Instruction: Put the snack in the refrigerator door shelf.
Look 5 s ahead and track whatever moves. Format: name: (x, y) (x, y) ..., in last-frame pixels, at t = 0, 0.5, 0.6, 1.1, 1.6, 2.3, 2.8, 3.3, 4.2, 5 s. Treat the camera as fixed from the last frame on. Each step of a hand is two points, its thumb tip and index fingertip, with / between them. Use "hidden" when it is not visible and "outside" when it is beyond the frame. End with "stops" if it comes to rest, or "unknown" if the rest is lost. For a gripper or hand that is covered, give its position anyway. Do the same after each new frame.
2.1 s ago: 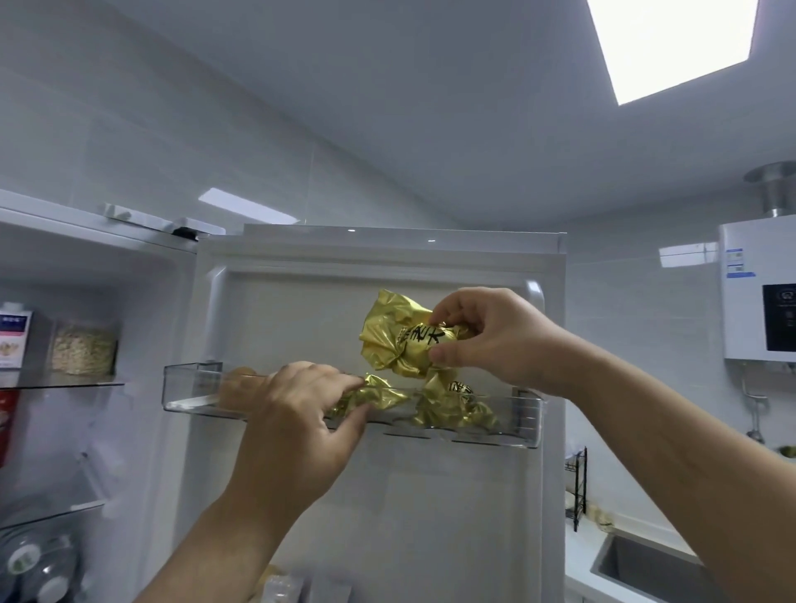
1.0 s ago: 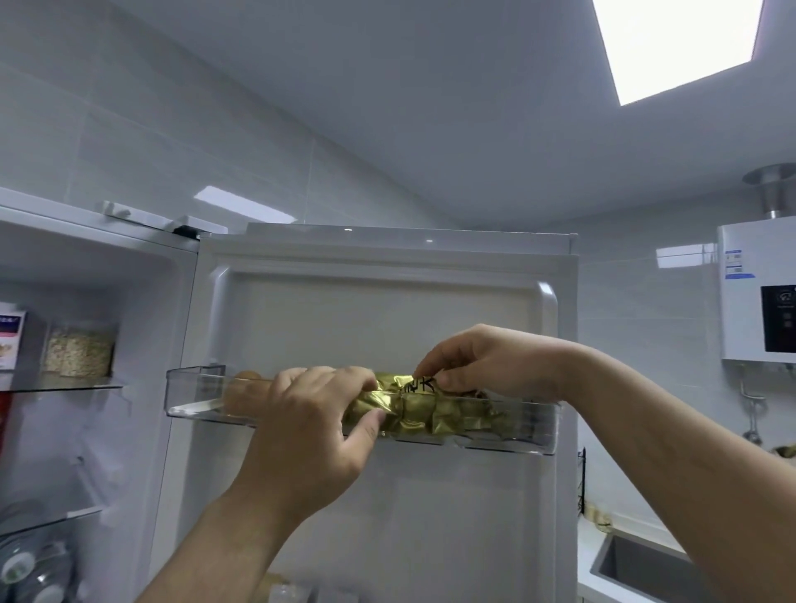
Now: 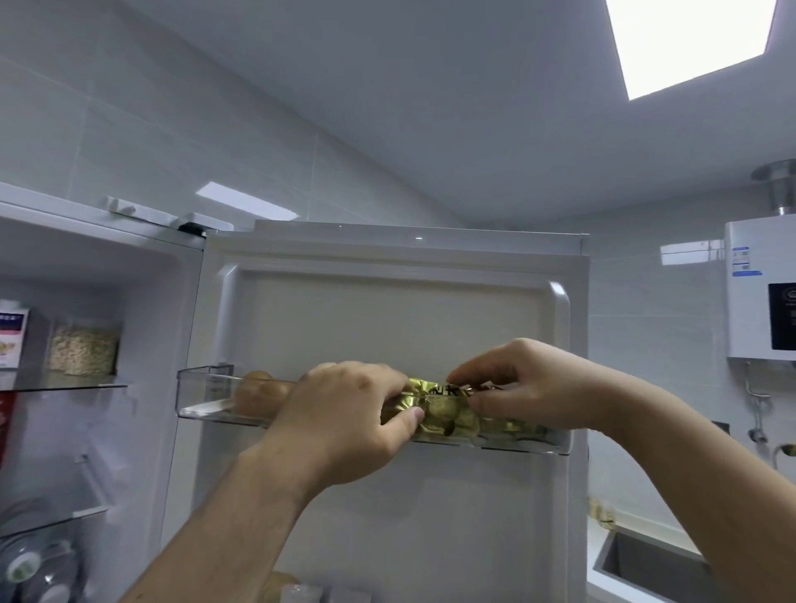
left hand: (423, 406)/(410, 383) (379, 433)/(383, 390) (396, 459)/(399, 418) (756, 600)/(661, 486) outside unknown
right hand: (468, 398)/(441, 383) (553, 412)/(534, 373) (573, 431)/(553, 378) outside unknown

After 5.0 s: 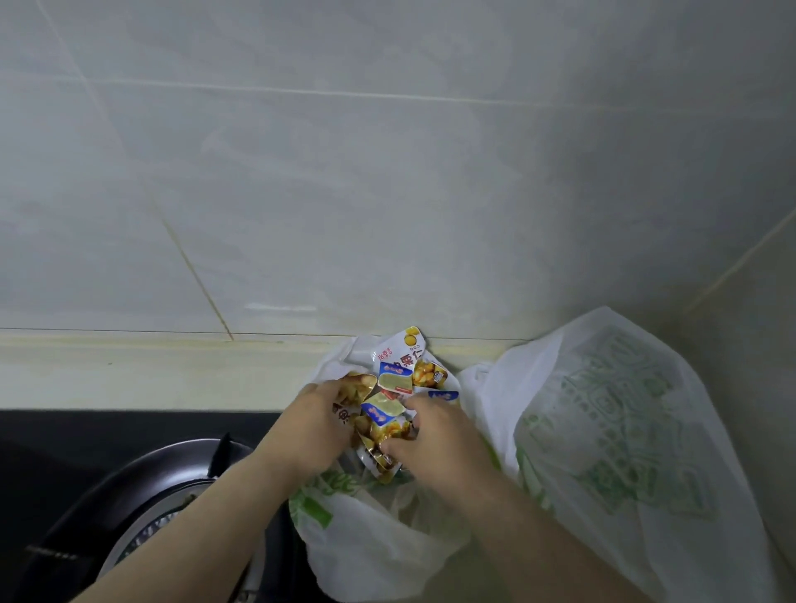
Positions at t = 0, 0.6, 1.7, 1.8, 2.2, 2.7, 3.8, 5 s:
white and yellow chestnut packet: (353, 395) (351, 396) (347, 402) (347, 404) (335, 408) (290, 469) hidden hidden
white and yellow chestnut packet: (396, 431) (392, 428) (429, 426) (438, 426) (452, 420) (456, 454) hidden hidden
left hand: (342, 420)/(355, 386) (347, 403)/(349, 382) (354, 405)/(346, 392) (354, 406)/(348, 394) (357, 402)/(345, 396) (298, 457)/(319, 428) unknown
right hand: (381, 438)/(396, 399) (380, 424)/(385, 394) (418, 428)/(428, 402) (429, 421)/(441, 408) (451, 412)/(458, 403) (446, 449)/(465, 412) unknown

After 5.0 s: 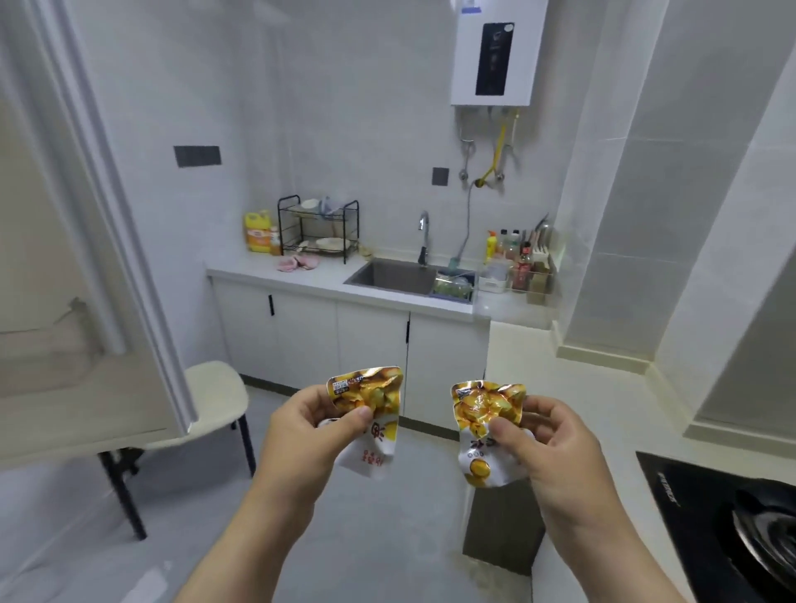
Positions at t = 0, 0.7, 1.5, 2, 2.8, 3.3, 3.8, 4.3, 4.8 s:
white and yellow chestnut packet: (366, 419) (57, 468) outside outside outside outside outside outside hidden
white and yellow chestnut packet: (490, 431) (289, 414) (32, 350) outside outside outside outside outside outside
left hand: (368, 410)/(362, 393) (88, 445)/(74, 424) outside outside outside outside/(0, 351) outside outside outside
right hand: (488, 422)/(507, 401) (282, 408)/(296, 382) (24, 343)/(51, 309) outside outside outside outside outside outside

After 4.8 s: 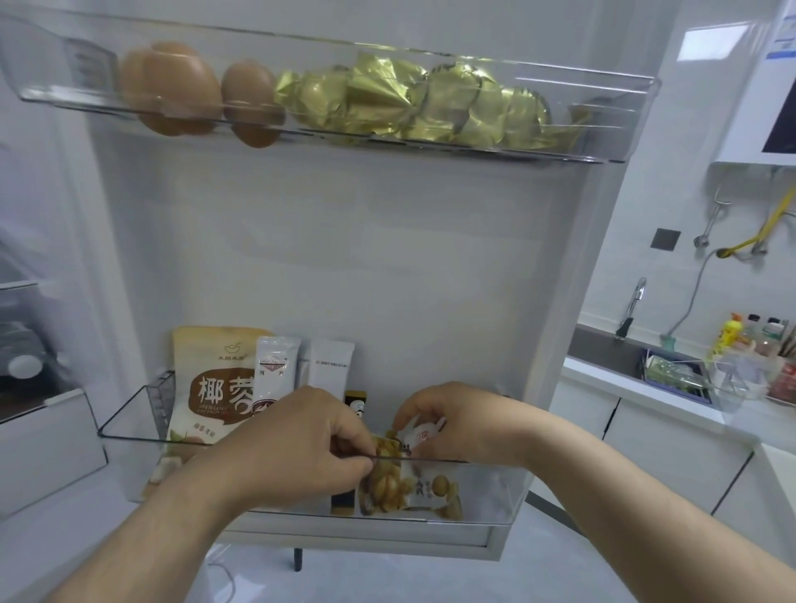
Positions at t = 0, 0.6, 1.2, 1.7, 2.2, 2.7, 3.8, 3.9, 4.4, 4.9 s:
left hand: (372, 457)/(392, 468) (368, 461)/(380, 472) (549, 549)/(544, 496) outside unknown
right hand: (405, 452)/(389, 426) (442, 467)/(432, 468) (676, 569)/(643, 494) outside unknown

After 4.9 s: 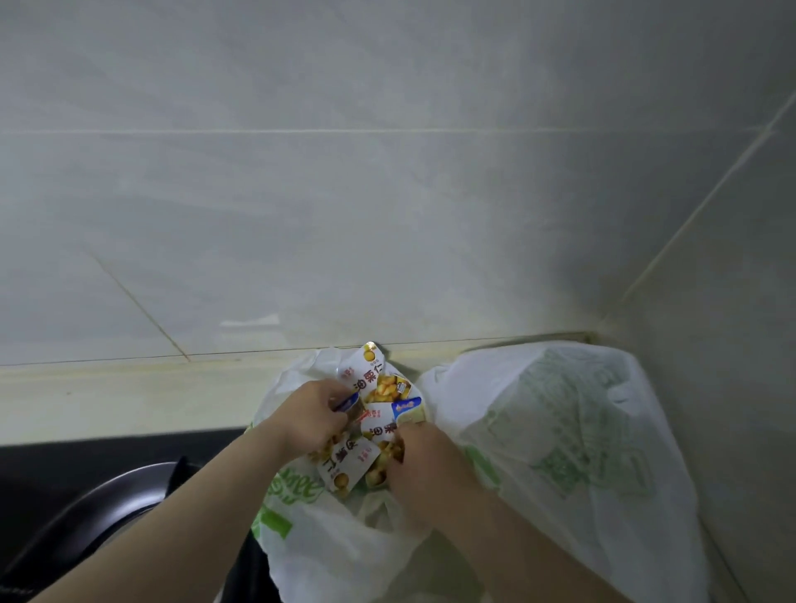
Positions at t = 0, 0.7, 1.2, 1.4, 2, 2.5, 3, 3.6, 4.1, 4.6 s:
white and yellow chestnut packet: (345, 459) (345, 459) (343, 474) (341, 475) (321, 442) (294, 422) (272, 429) (283, 429) (277, 426) (267, 434)
pair of white and yellow chestnut packets: (383, 441) (382, 444) (382, 454) (381, 456) (390, 468) (417, 432) (418, 394) (377, 407) (351, 412) (362, 417)
left hand: (335, 418)/(354, 405) (343, 431)/(353, 410) (324, 457)/(330, 424) (325, 479)/(331, 439) (307, 450)/(308, 447) (287, 426)/(278, 402) (276, 412)/(280, 411) (287, 413)/(290, 413) (283, 412)/(285, 411) (270, 422)/(275, 417)
right hand: (393, 450)/(390, 455) (381, 468)/(387, 417) (374, 486)/(380, 432) (375, 489)/(376, 425) (388, 481)/(402, 453) (415, 425)/(413, 411) (414, 386)/(410, 387) (377, 416)/(373, 399) (351, 420)/(351, 415) (354, 430)/(360, 397)

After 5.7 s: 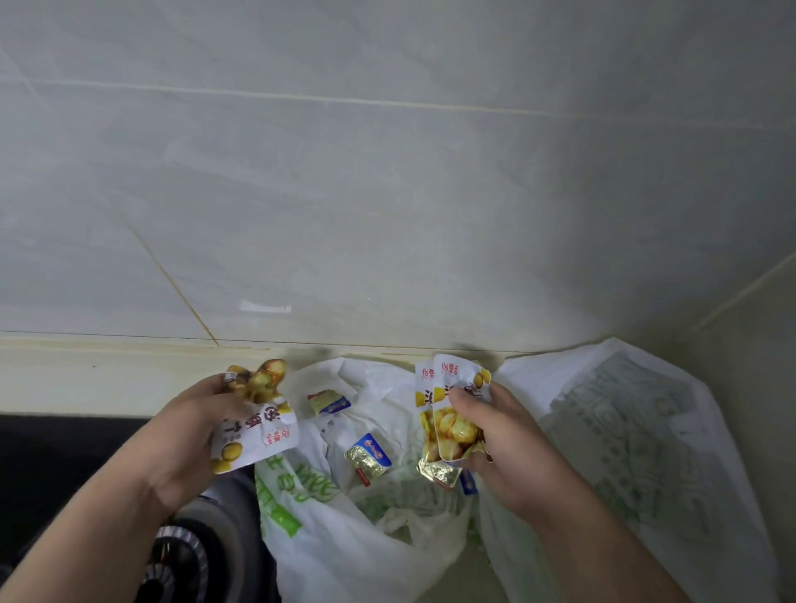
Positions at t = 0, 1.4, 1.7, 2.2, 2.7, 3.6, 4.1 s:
white and yellow chestnut packet: (254, 418) outside hidden hidden hidden hidden hidden
pair of white and yellow chestnut packets: (453, 410) outside outside hidden hidden hidden hidden
left hand: (260, 417)/(272, 387) outside unknown
right hand: (450, 392)/(442, 385) outside outside unknown

